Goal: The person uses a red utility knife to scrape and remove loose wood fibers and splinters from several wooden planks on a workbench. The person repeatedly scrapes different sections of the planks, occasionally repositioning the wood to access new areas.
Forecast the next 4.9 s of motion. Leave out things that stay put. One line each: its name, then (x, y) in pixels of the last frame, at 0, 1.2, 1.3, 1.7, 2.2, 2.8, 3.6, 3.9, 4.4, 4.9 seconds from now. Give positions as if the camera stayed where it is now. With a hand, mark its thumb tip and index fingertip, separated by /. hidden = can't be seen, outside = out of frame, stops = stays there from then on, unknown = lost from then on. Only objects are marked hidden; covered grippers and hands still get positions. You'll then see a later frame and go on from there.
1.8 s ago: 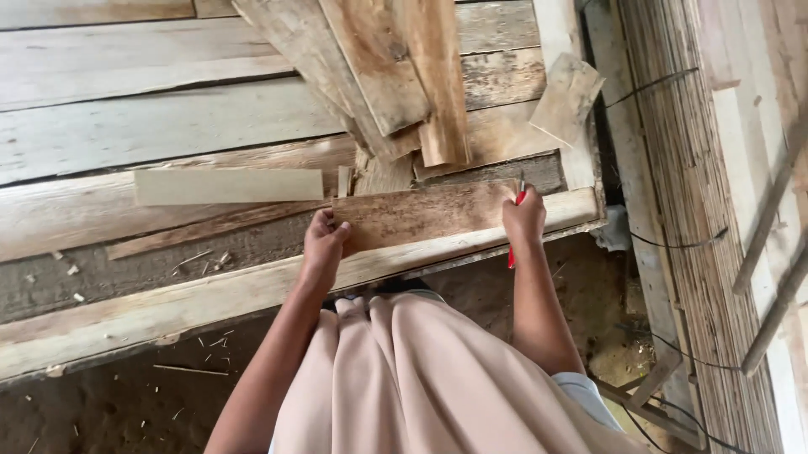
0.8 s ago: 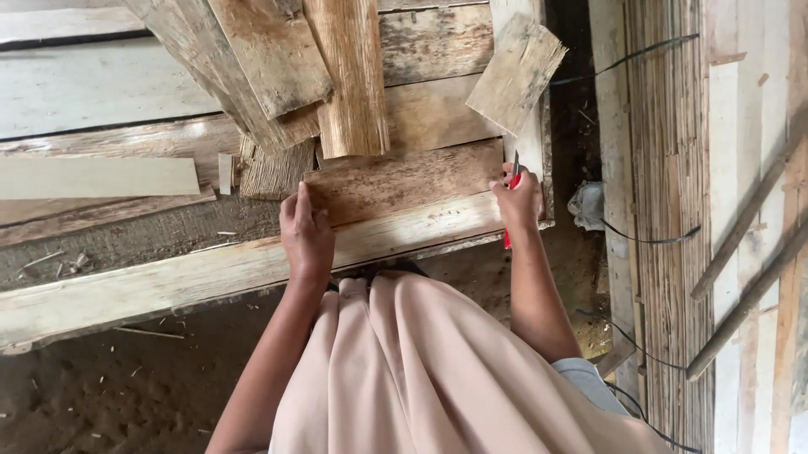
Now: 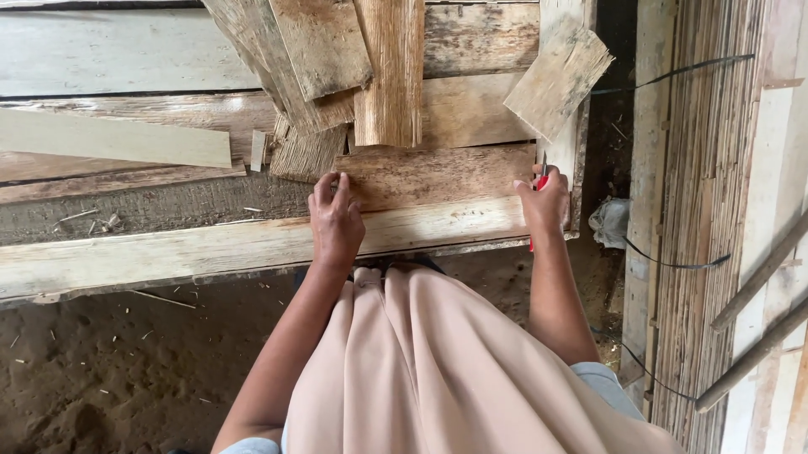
red utility knife: (540, 192) (461, 160) (461, 160) (440, 156) (405, 139) (467, 94) (371, 76) (367, 80) (328, 87) (319, 86)
long golden-brown plank: (389, 61) (389, 61) (389, 61) (389, 61) (372, 3) outside outside outside outside outside
bunch of weathered veneer pieces: (288, 61) (288, 61) (288, 61) (288, 61) (272, 18) outside outside outside outside outside
left hand: (356, 206)/(345, 176) (361, 196)/(338, 162) (360, 194)/(339, 160) (338, 164)/(286, 132) (297, 125)/(242, 88) (286, 57)/(246, 50) (292, 41)/(264, 43) (277, 30)/(246, 20) outside outside
right hand: (517, 187)/(534, 174) (451, 163)/(458, 151) (451, 162)/(458, 151) (408, 139)/(430, 122) (381, 122)/(393, 107) (450, 97)/(459, 72) (331, 48)/(363, 41) (335, 52)/(364, 39) (291, 61)/(312, 36) (285, 82)/(296, 80)

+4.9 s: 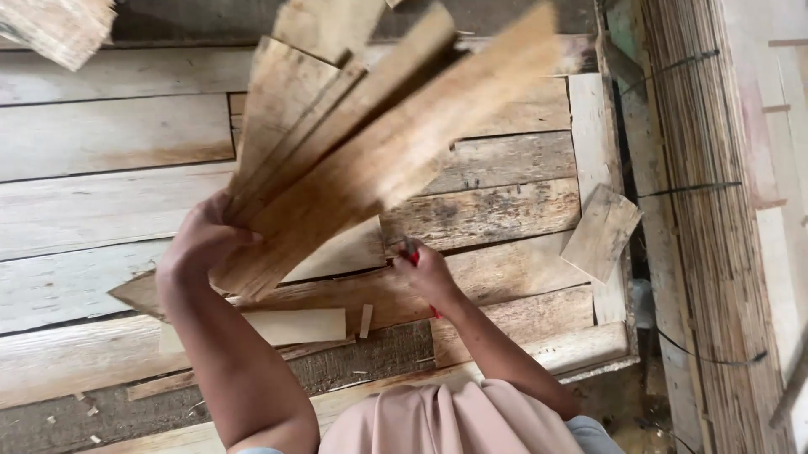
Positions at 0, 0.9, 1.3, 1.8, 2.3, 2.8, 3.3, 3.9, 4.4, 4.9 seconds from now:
red utility knife: (418, 267) (494, 277) (499, 280) (472, 253) (477, 306) (489, 313) (493, 297) (523, 330) (531, 327) (616, 272)
long golden-brown plank: (391, 158) (263, 179) stops
bunch of weathered veneer pieces: (309, 126) (236, 196) stops
left hand: (272, 241)/(255, 213) (383, 248)/(377, 229) (384, 251)/(379, 230) (389, 259)/(388, 245) (433, 335)/(427, 318) (441, 344)/(428, 319) (445, 342)/(432, 314) (442, 308)/(430, 274) (443, 307)/(443, 271) (495, 306)/(487, 270)
right hand: (392, 269)/(397, 262) (452, 241)/(452, 234) (454, 241)/(453, 232) (465, 260)/(468, 253) (473, 323)/(476, 308) (483, 333)/(487, 310) (490, 301)/(493, 292) (467, 299)/(470, 288) (475, 296)/(477, 284) (590, 264)/(619, 266)

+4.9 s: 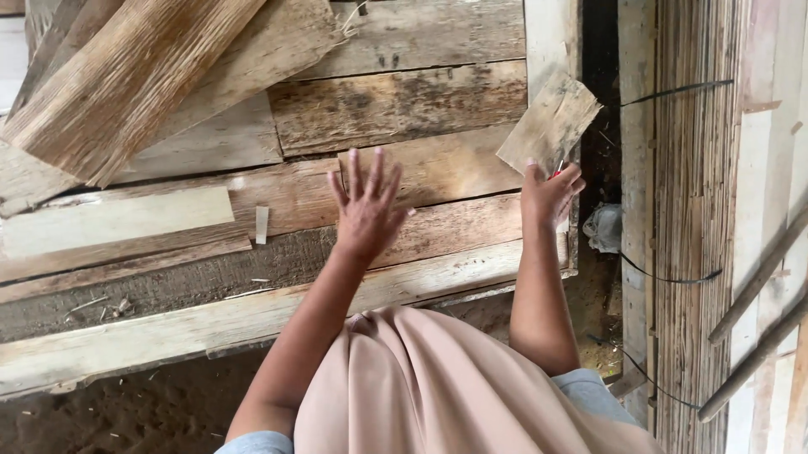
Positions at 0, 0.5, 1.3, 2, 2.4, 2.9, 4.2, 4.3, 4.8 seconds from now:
red utility knife: (557, 174) (564, 200) (534, 172) (487, 168) (432, 208) (425, 207) (402, 206) (403, 206) (489, 253)
small rectangular veneer offcut: (549, 124) (568, 124) (422, 57) stops
left hand: (410, 209)/(401, 167) (476, 218)/(482, 181) (411, 193)/(389, 147) (333, 207)/(322, 168) (328, 223)/(304, 195) (328, 220)/(305, 192) (355, 236)/(335, 221) stops
right hand: (529, 165)/(562, 168) (559, 170)/(568, 172) (511, 175)/(533, 159) (467, 172)/(479, 154) (359, 192)/(365, 180) (359, 188)/(358, 175) (396, 213)/(396, 200) (396, 213)/(396, 200) (440, 225)/(435, 217)

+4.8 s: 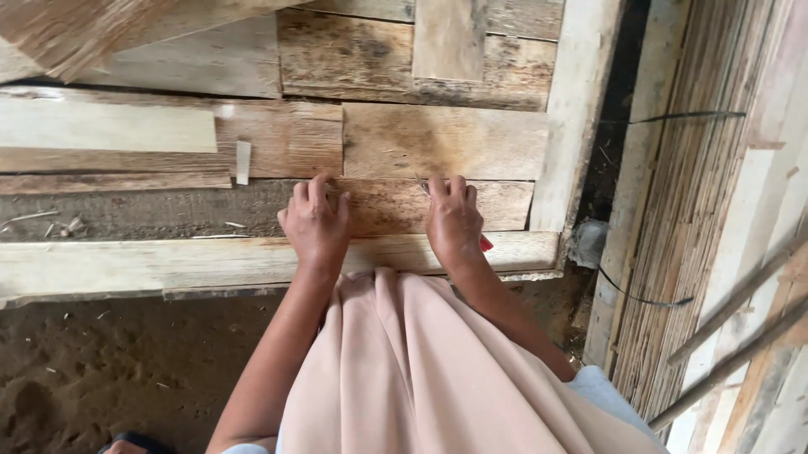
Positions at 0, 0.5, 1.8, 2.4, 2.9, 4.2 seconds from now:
red utility knife: (481, 241) (511, 255) hidden (467, 167) (484, 158) (503, 160)
left hand: (347, 200)/(328, 180) (349, 198)/(329, 178) (385, 224)/(388, 203) (372, 226)/(385, 177) (375, 216)/(383, 178) (375, 211)/(386, 175)
right hand: (436, 203)/(432, 194) (475, 216)/(476, 203) (476, 214)/(477, 205) (454, 185)/(461, 142) (469, 172)/(478, 127) (489, 170)/(493, 134)

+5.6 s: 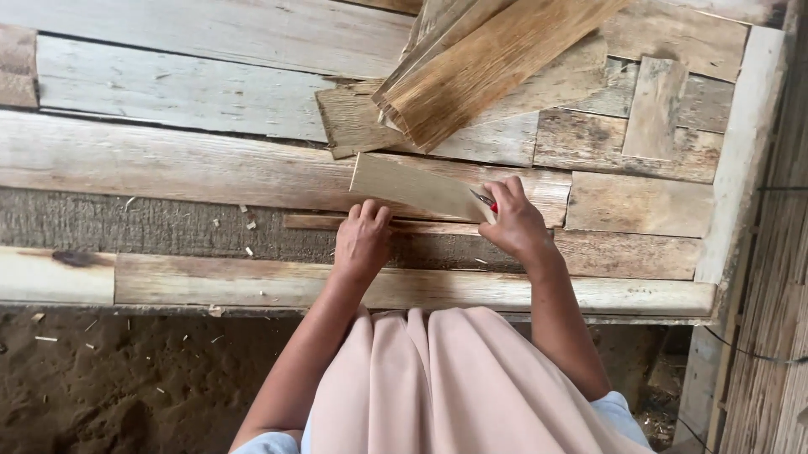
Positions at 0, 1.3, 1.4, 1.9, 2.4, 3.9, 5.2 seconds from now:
red utility knife: (492, 207) (586, 198) (575, 188) (564, 159) (557, 147) (552, 168) (513, 199)
long golden-brown plank: (511, 53) outside outside outside outside (514, 95) (514, 95)
pale cream wood strip: (423, 188) (605, 100) (596, 93) (581, 71) (578, 58) (518, 62) (446, 146)
thin narrow brown wood strip: (385, 226) (661, 169) stops
tan plank with a small dark knot: hidden hidden hidden hidden hidden (471, 89) (427, 237)
left hand: (385, 236)/(383, 222) (464, 121)/(441, 49) (453, 95)/(441, 20) (432, 105)/(429, 59) (402, 12)/outside (481, 200)/(474, 188) (438, 267)/(432, 266)
right hand: (489, 232)/(485, 190) (562, 171)/(574, 169) (551, 152)/(561, 158) (539, 129)/(551, 135) (532, 120)/(546, 121) (515, 179)/(534, 147) (495, 215)/(505, 171)

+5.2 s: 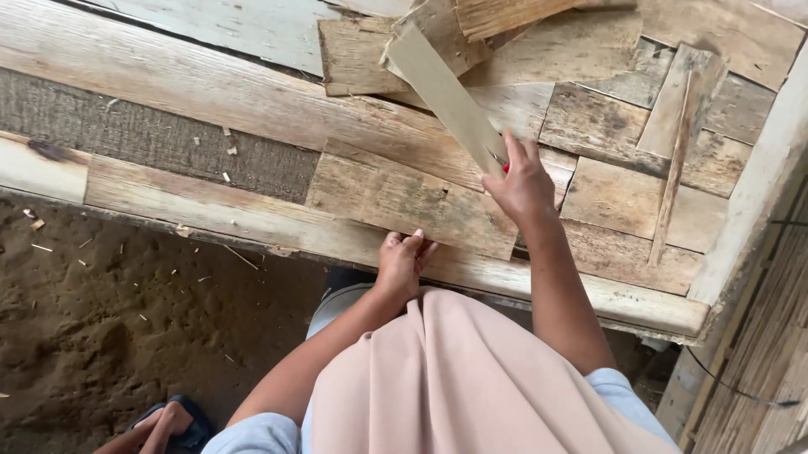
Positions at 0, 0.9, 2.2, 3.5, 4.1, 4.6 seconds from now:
red utility knife: (506, 168) (548, 207) (522, 176) (564, 212) stops
tan plank with a small dark knot: (414, 199) (429, 208) (435, 210) (446, 205) stops
left hand: (419, 232)/(415, 231) (350, 195)/(342, 172) (363, 195)/(335, 162) (361, 186)/(350, 162) (357, 187)/(354, 165) (359, 191)/(356, 166)
right hand: (484, 182)/(504, 137) (534, 217)/(531, 205) (514, 179)/(529, 162) (546, 219)/(549, 213) stops

